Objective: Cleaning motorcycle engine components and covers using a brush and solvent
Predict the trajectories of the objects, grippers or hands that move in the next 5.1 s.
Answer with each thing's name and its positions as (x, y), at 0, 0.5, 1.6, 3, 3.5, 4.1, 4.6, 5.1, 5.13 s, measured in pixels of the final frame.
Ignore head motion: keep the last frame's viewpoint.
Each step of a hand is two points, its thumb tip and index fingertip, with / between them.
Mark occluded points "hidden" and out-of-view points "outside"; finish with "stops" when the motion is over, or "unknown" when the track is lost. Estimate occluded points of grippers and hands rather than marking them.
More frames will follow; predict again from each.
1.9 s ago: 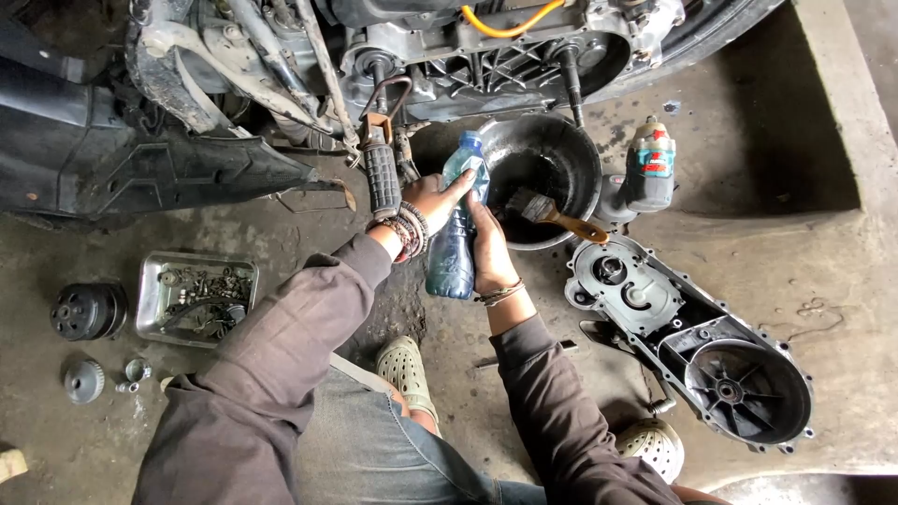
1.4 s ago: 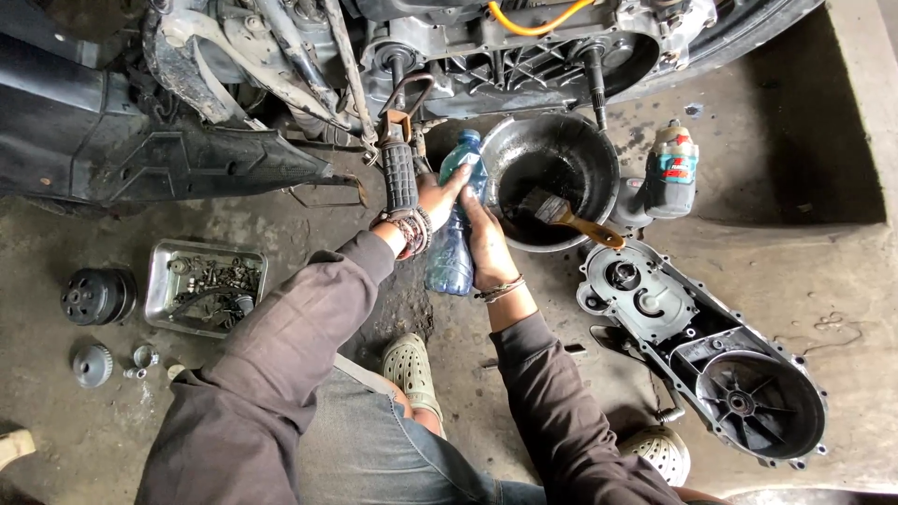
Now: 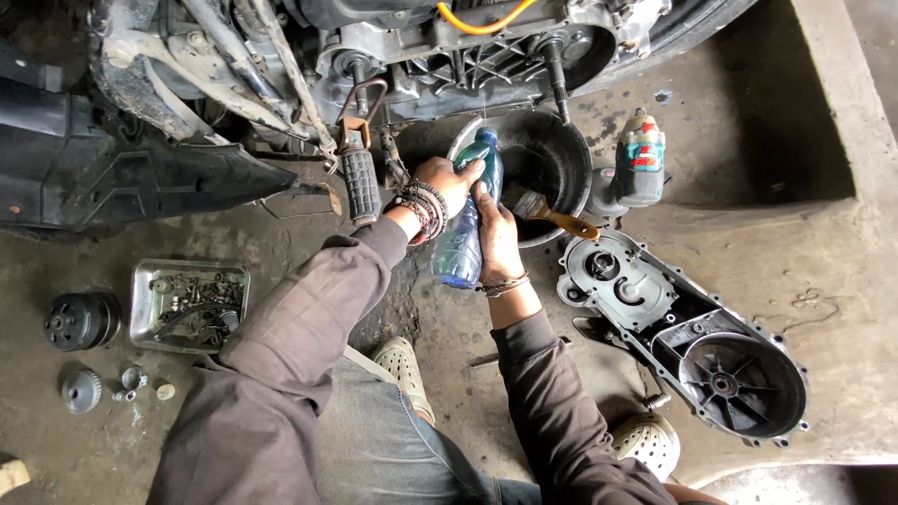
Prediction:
blue plastic solvent bottle: (469, 210) (501, 203) (488, 190) (456, 199) (458, 200) (464, 200) (489, 205) (531, 207) (533, 207)
left hand: (484, 162)/(459, 185) (517, 155)/(488, 177) (502, 139)/(476, 167) (468, 150)/(449, 177) (464, 151)/(445, 179) (473, 152)/(451, 179) (501, 155)/(478, 179) (551, 159)/(524, 179) (553, 160)/(526, 180)
right hand: (478, 182)/(467, 196) (514, 172)/(500, 187) (496, 152)/(487, 172) (461, 164)/(453, 182) (460, 164)/(454, 184) (470, 168)/(462, 186) (498, 173)/(488, 190) (549, 175)/(537, 193) (552, 176)/(539, 194)

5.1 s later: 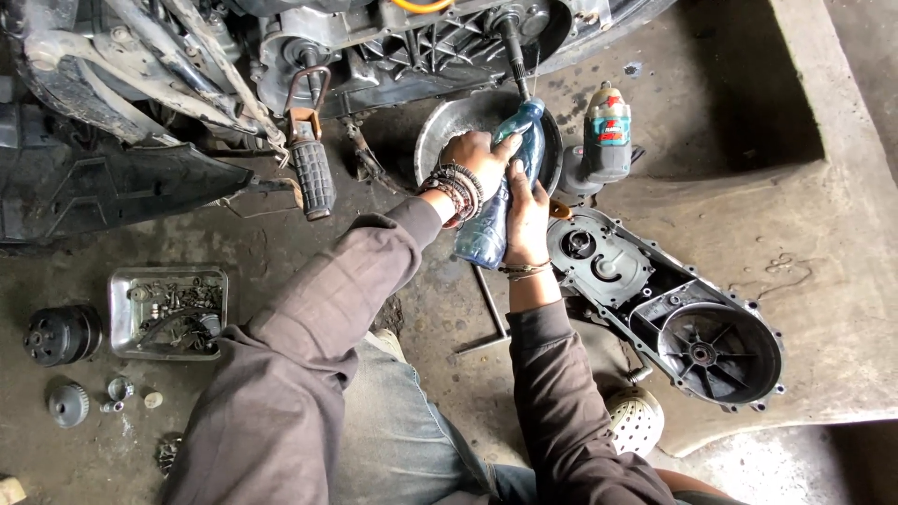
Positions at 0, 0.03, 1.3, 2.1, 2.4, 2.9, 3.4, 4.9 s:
blue plastic solvent bottle: (502, 187) (505, 186) (522, 189) (484, 190) (474, 189) (488, 234) (494, 241) (498, 254)
left hand: (519, 137)/(495, 160) (521, 137)/(497, 160) (531, 140)/(510, 162) (488, 182)/(461, 191) (451, 225)/(425, 214) (450, 214)/(431, 209) (443, 216)/(429, 206) (483, 143)/(473, 121)
right hand: (517, 153)/(507, 173) (520, 154)/(509, 173) (526, 159)/(516, 177) (466, 187)/(481, 172) (461, 201)/(485, 174) (484, 250)/(495, 213) (495, 258)/(503, 221) (603, 98)/(628, 88)

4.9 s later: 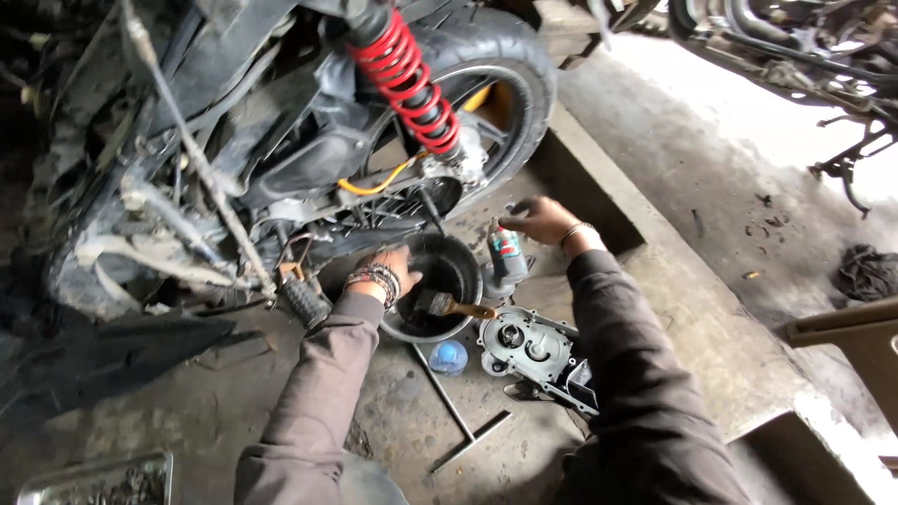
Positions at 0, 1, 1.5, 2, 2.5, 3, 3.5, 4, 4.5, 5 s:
left hand: (419, 271)/(407, 257) (441, 272)/(430, 268) (429, 269)/(420, 262) (421, 289)/(412, 264) (414, 309)/(396, 267) (172, 403)/(146, 371) outside outside (140, 298)/(111, 265) (339, 284)/(322, 255)
right hand: (495, 228)/(509, 219) (527, 247)/(543, 238) (506, 235)/(524, 231) (473, 223)/(485, 217) (470, 254)/(490, 243) (333, 326)/(314, 326) (133, 489)/(120, 476) (113, 486)/(103, 467) (208, 327)/(191, 288) (397, 285)/(400, 257)

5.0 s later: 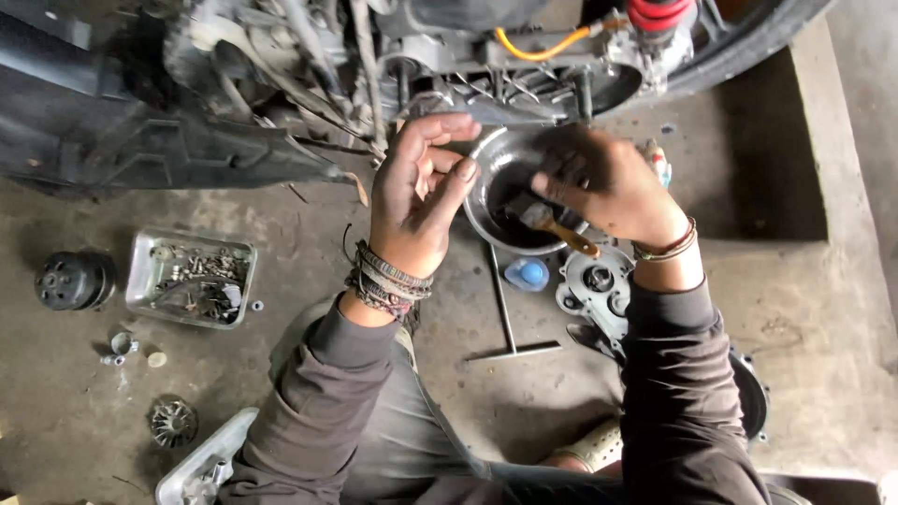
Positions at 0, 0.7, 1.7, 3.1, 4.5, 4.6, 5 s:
blue plastic solvent bottle: (526, 275) (523, 275) (551, 160) (566, 176) (554, 192) (554, 193) (553, 186)
left hand: (471, 165)/(461, 119) (457, 114)/(454, 88) (487, 181)/(488, 157) (563, 154)/(542, 177) (549, 169)/(534, 186) (548, 171)/(533, 191) (545, 163)/(528, 185)
right hand: (526, 186)/(540, 152) (522, 288)/(533, 265) (570, 116)/(548, 128) (581, 123)/(569, 149) (564, 141)/(556, 163) (559, 141)/(552, 162) (564, 133)/(554, 154)

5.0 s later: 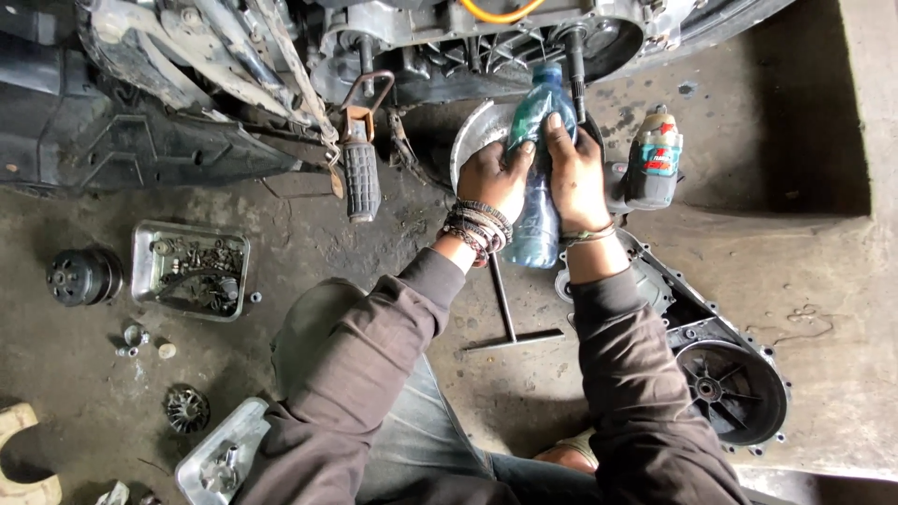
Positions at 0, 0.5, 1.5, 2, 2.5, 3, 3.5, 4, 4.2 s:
blue plastic solvent bottle: (540, 168) (541, 172) (541, 182) (549, 189) (591, 185) (590, 183) (593, 172) stops
left hand: (529, 143)/(514, 168) (532, 148)/(516, 171) (532, 160)/(516, 184) (542, 167)/(527, 187) (588, 161)/(569, 184) (583, 162)/(567, 183) (582, 149)/(565, 174) (582, 148)/(569, 168) (580, 145)/(565, 164)
right hand: (550, 107)/(542, 131) (552, 112)/(545, 138) (547, 126)/(543, 148) (552, 140)/(546, 163) (605, 134)/(594, 155) (601, 132)/(593, 156) (601, 117)/(595, 139) stops

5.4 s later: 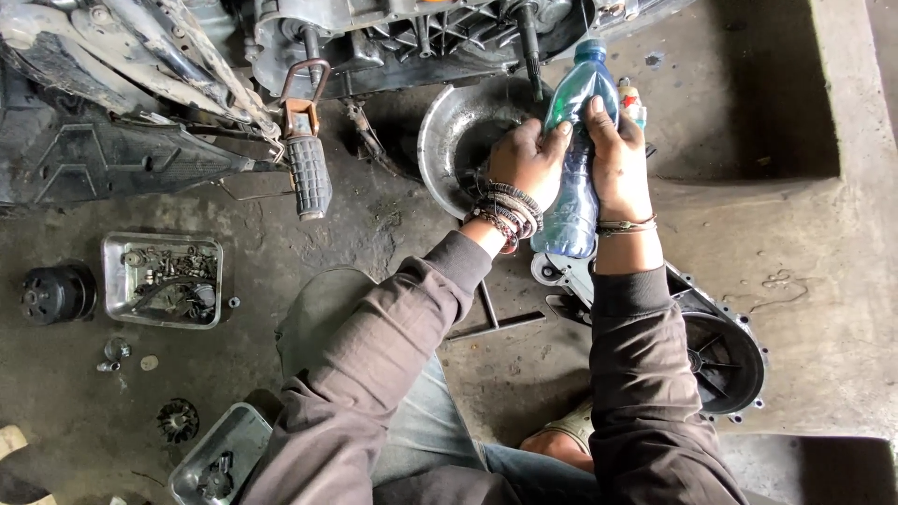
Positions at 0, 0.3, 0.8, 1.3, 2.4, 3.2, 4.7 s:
blue plastic solvent bottle: (577, 151) (575, 154) (534, 154) (535, 154) (544, 158) (572, 166) (479, 194)
left hand: (566, 125)/(551, 152) (563, 127)/(551, 150) (518, 129)/(513, 151) (521, 127)/(512, 153) (532, 130)/(523, 158) (556, 138)/(547, 162) (458, 168)/(456, 188)
right hand: (592, 85)/(584, 105) (581, 94)/(574, 113) (531, 92)/(526, 117) (537, 95)/(532, 118) (547, 100)/(542, 126) (571, 108)/(569, 129) (460, 145)/(458, 161)

